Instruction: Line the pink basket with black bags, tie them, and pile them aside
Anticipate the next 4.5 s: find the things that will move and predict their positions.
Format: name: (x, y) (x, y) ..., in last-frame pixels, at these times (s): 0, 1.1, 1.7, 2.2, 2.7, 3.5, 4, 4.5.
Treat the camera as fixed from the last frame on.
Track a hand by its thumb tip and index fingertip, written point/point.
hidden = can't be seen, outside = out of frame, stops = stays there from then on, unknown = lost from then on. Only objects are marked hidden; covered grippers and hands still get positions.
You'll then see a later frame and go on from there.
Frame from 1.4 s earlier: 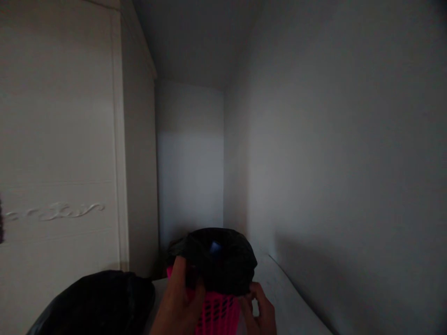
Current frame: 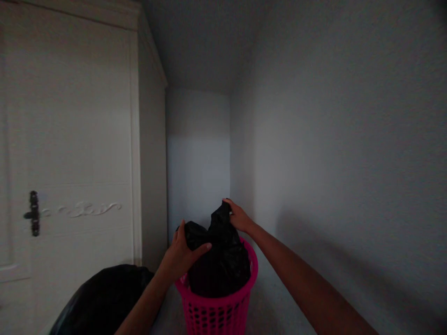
filled black trash bag: (218, 256) (217, 255) (209, 254) (206, 262) (211, 261) (209, 255) (213, 259) (215, 258)
left hand: (206, 242)/(187, 220) (208, 255)/(190, 206) (192, 229)/(196, 227) (172, 246)/(181, 233) (187, 236)/(188, 247) (191, 225)/(188, 223) (212, 238)/(206, 218) (207, 224)/(206, 223)
right hand: (223, 215)/(220, 201) (202, 223)/(201, 223) (223, 205)/(225, 210) (228, 239)/(229, 239) (234, 218)/(232, 216) (227, 212)/(229, 196) (211, 218)/(215, 222) (210, 231)/(209, 225)

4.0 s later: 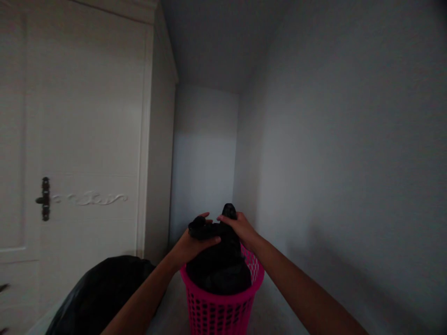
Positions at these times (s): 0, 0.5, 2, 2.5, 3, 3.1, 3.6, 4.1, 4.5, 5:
left hand: (217, 238)/(211, 217) (213, 224)/(211, 222) unknown
right hand: (217, 218)/(219, 222) (215, 231)/(213, 224) (209, 218)/(211, 228) (213, 217)/(209, 229) (214, 214)/(207, 227) (218, 210)/(205, 228) (214, 215)/(216, 224) (218, 219)/(217, 220) (208, 247)/(202, 224) (218, 246)/(207, 228)

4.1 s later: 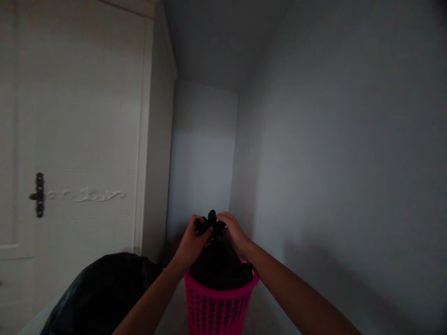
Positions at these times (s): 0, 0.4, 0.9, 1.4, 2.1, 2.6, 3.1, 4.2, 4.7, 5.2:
filled black trash bag: (219, 260) (219, 263) (219, 262) (220, 263) (217, 262) (222, 264) (228, 252) (286, 270) (288, 283) (285, 284)
empty black trash bag: (100, 293) (100, 293) (100, 293) (100, 293) (100, 293) (100, 293) (100, 293) (100, 293) (100, 293) (110, 295)
left hand: (215, 226)/(204, 226) (215, 229)/(205, 228) (213, 234)/(205, 228) (211, 228)/(207, 228) (191, 217)/(189, 229) (170, 257)/(170, 249) outside/(188, 285) (206, 334)/(185, 290) (169, 312)/(168, 295) (122, 306)/(127, 303)
right hand: (217, 217)/(216, 218) (207, 245)/(201, 223) (217, 244)/(206, 226) (216, 246)/(208, 222) (226, 250)/(219, 250) (225, 254)/(221, 229) (231, 218)/(221, 216) (297, 258)/(297, 250) (300, 275)/(305, 259) (282, 248)/(283, 234)

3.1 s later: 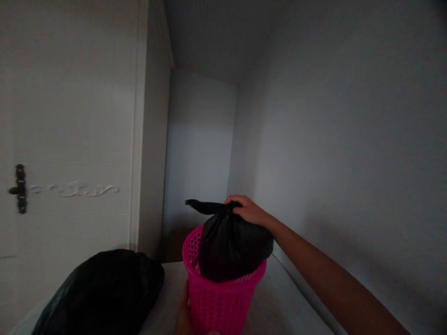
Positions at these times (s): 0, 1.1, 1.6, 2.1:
filled black trash bag: (233, 244) (285, 260) (287, 272) (288, 273)
left hand: (212, 326)/(189, 279) (211, 325)/(186, 284) (172, 305)/(169, 289) (121, 302)/(125, 299)
right hand: (234, 211)/(224, 209) (296, 249)/(295, 241) (298, 265)/(303, 250) (285, 239)/(285, 226)

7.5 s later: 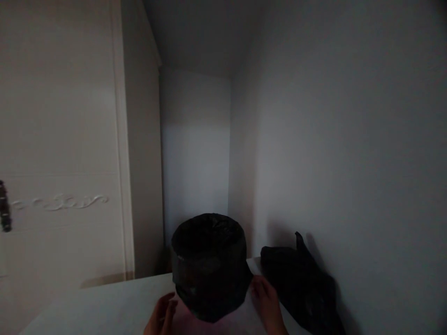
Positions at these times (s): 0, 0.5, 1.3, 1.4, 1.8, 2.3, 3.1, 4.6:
left hand: (176, 298)/(176, 293) (186, 306)/(183, 323) (186, 305)/(186, 320) (187, 305)/(185, 322) (187, 305)/(184, 325) (186, 306)/(184, 323) (186, 307)/(184, 324) (182, 310)/(179, 289)

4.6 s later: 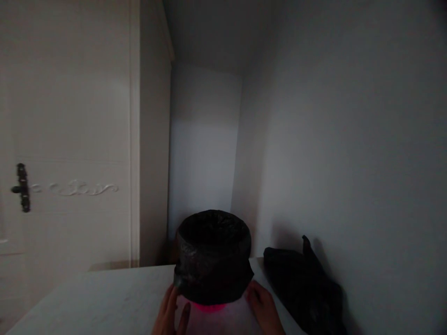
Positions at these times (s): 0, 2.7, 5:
empty black trash bag: (213, 258) (211, 230) (89, 312)
left hand: (184, 304)/(181, 282) (185, 226)/(186, 227) outside/(148, 311)
right hand: (248, 289)/(244, 292) (229, 203)/(234, 203) (313, 291)/(317, 275)

